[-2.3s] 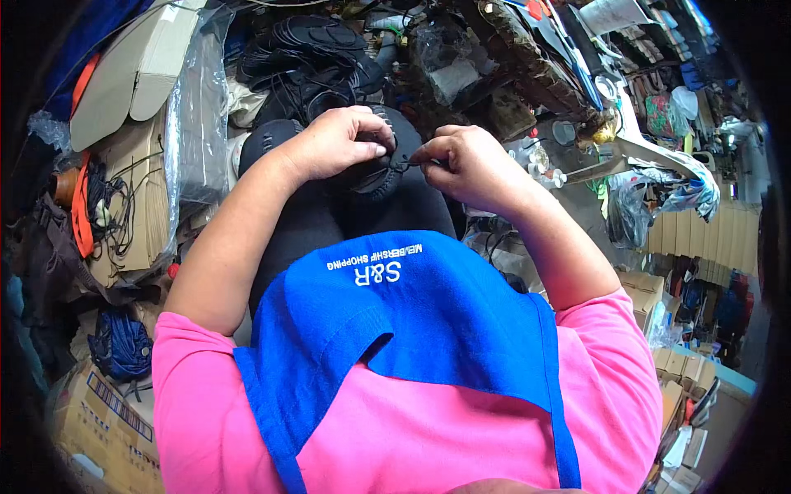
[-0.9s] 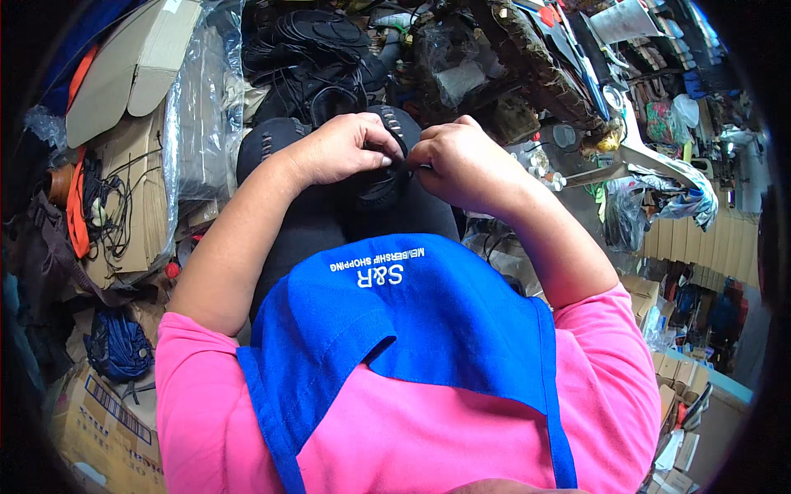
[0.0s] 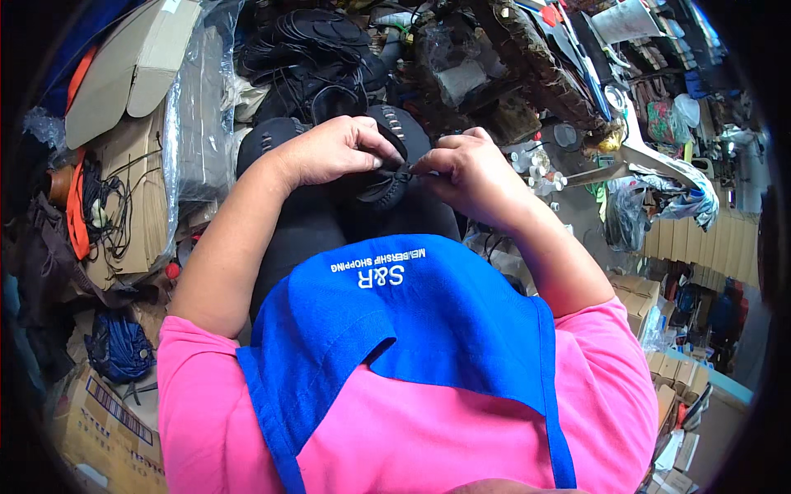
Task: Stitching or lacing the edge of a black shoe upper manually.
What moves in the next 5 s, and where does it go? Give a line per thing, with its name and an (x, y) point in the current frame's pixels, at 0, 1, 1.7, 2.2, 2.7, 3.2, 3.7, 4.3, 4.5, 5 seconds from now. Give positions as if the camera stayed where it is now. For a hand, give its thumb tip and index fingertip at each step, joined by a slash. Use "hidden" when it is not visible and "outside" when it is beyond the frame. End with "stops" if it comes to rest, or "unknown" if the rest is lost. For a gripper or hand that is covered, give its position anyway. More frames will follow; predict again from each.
metal sewing needle: (409, 168) (408, 169) (403, 169) (404, 170) (407, 172) (399, 177) (397, 179) (401, 176) stops
black stitching thread: (403, 175) (406, 177) (403, 175) (404, 176) (404, 177) (391, 183) (379, 185) (393, 180) stops
left hand: (373, 170)/(397, 164) (383, 173)/(398, 159) (381, 173)/(396, 160) (380, 174)/(397, 162) (383, 174)/(398, 160) (357, 159)/(378, 143) (326, 196)/(351, 167) (351, 188)/(365, 178) stops
right hand: (432, 187)/(420, 174) (431, 177)/(414, 170) (423, 175)/(408, 168) (430, 178)/(412, 171) (427, 175)/(412, 170) (413, 180)/(408, 173) (424, 204)/(405, 186) (438, 190)/(409, 180) (438, 181)/(410, 175) (439, 181)/(411, 177)

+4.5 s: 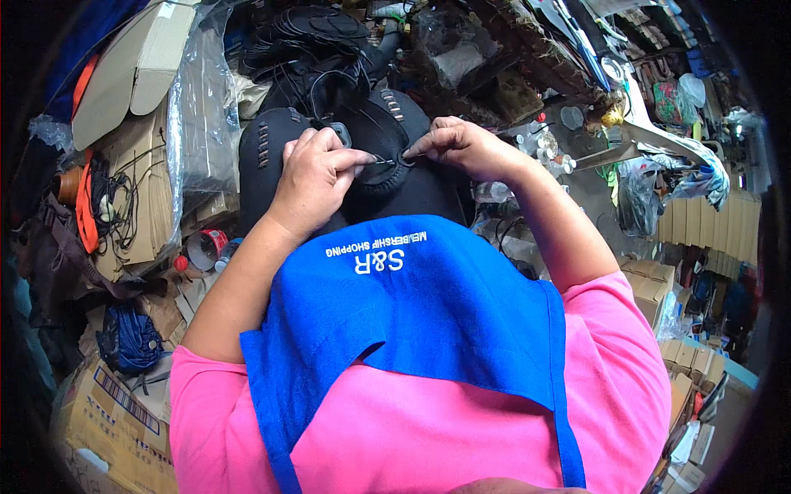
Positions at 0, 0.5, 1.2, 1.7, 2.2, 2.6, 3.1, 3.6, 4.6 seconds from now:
left hand: (353, 169)/(366, 161) (354, 168)/(367, 159) (354, 168)/(369, 160) (353, 167)/(368, 159) (354, 167)/(368, 157) (354, 169)/(369, 160) (364, 166)/(375, 158) (362, 169)/(373, 159) (364, 155)/(369, 140)
right hand: (437, 160)/(408, 156) (439, 160)/(409, 157) (433, 159)/(410, 157) (431, 159)/(411, 158) (430, 158)/(412, 157) (431, 153)/(412, 154) (437, 159)/(407, 156) (431, 169)/(404, 159) (409, 171)/(402, 163)

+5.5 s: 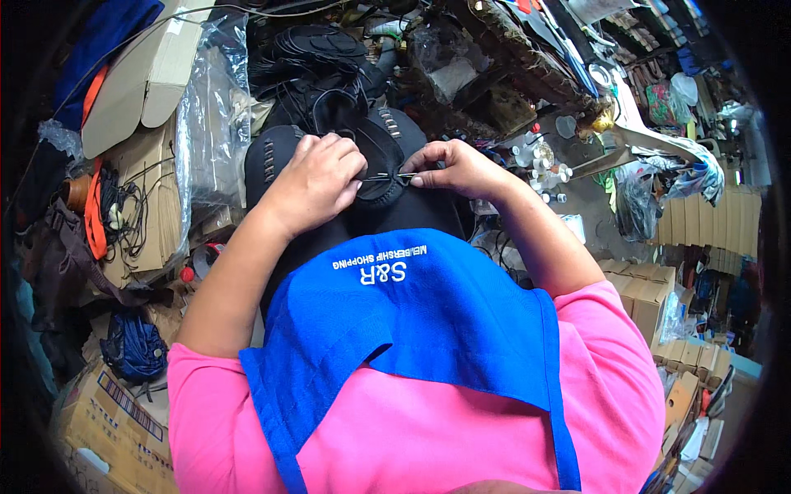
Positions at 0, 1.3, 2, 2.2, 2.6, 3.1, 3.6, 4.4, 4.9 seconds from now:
metal sewing needle: (405, 174) (403, 173) (399, 176) (415, 169) (422, 167) hidden hidden hidden hidden
black stitching thread: (392, 178) (392, 177) (394, 178) (400, 174) (406, 173) (417, 159) (394, 173) (388, 173) (369, 179)
left hand: (353, 182)/(357, 170) (365, 182)/(368, 168) (375, 180)/(375, 170) (357, 182)/(355, 175) (369, 177)/(366, 170) (372, 177)/(371, 170) (375, 180)/(370, 171) (357, 185)/(362, 177) (256, 210)/(271, 195)
right hand: (413, 185)/(402, 176) (408, 181)/(400, 173) (405, 183)/(410, 180) (422, 172)/(427, 171) (423, 184)/(428, 179) (444, 137)/(443, 123) (422, 181)/(413, 175) (422, 178)/(413, 172) (467, 168)/(456, 161)

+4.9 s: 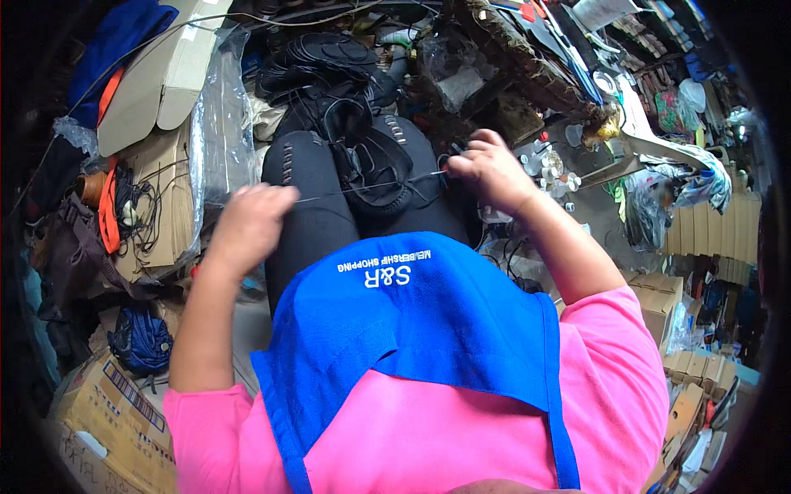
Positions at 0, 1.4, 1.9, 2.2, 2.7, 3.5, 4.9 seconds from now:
black stitching thread: (377, 185) (401, 170) (398, 182) (399, 182) (395, 182) (389, 183) (356, 174)
left hand: (267, 213)/(282, 199) (379, 171)/(386, 153) (387, 179)/(393, 173) (382, 185)/(396, 176) (379, 193)/(399, 181) (358, 203)/(356, 168) (345, 128)/(317, 119)
right hand: (473, 176)/(462, 169) (424, 158)/(415, 151) (416, 183)/(410, 174) (420, 188)/(412, 180) (420, 194)/(415, 190) (425, 187)/(428, 184) (398, 161)/(394, 133)

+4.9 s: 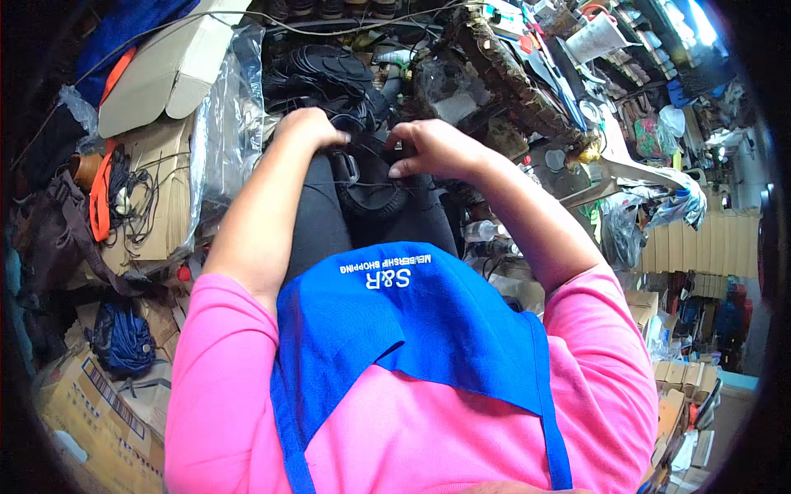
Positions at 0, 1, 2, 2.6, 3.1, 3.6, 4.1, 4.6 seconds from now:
metal sewing needle: hidden hidden (419, 176) (414, 179) (407, 179) (403, 179) hidden hidden
black stitching thread: (352, 184) hidden (400, 188) (399, 187) (399, 187) (399, 189) (399, 187) hidden
left hand: (344, 139)/(316, 128) (386, 212)/(380, 192) (378, 165)/(384, 153) (389, 172)/(398, 168) stops
right hand: (397, 174)/(394, 147) (399, 179)/(413, 179) (439, 187)/(440, 183) (434, 187)/(423, 177) (428, 187)/(415, 176) (426, 183)/(413, 176) (425, 182)/(417, 176) (420, 188)/(408, 180)

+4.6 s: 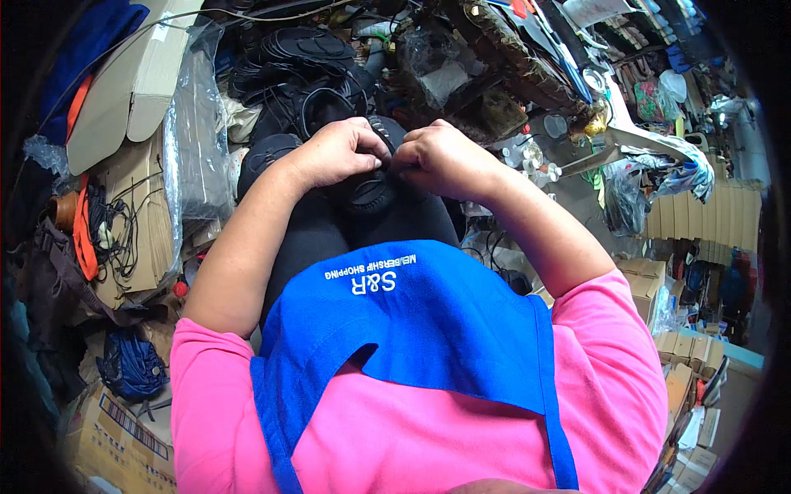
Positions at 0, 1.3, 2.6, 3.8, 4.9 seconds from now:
left hand: (375, 167)/(386, 161) (372, 176)/(385, 163) (345, 185)/(357, 177) (358, 183)/(367, 174) (352, 181)/(363, 172)

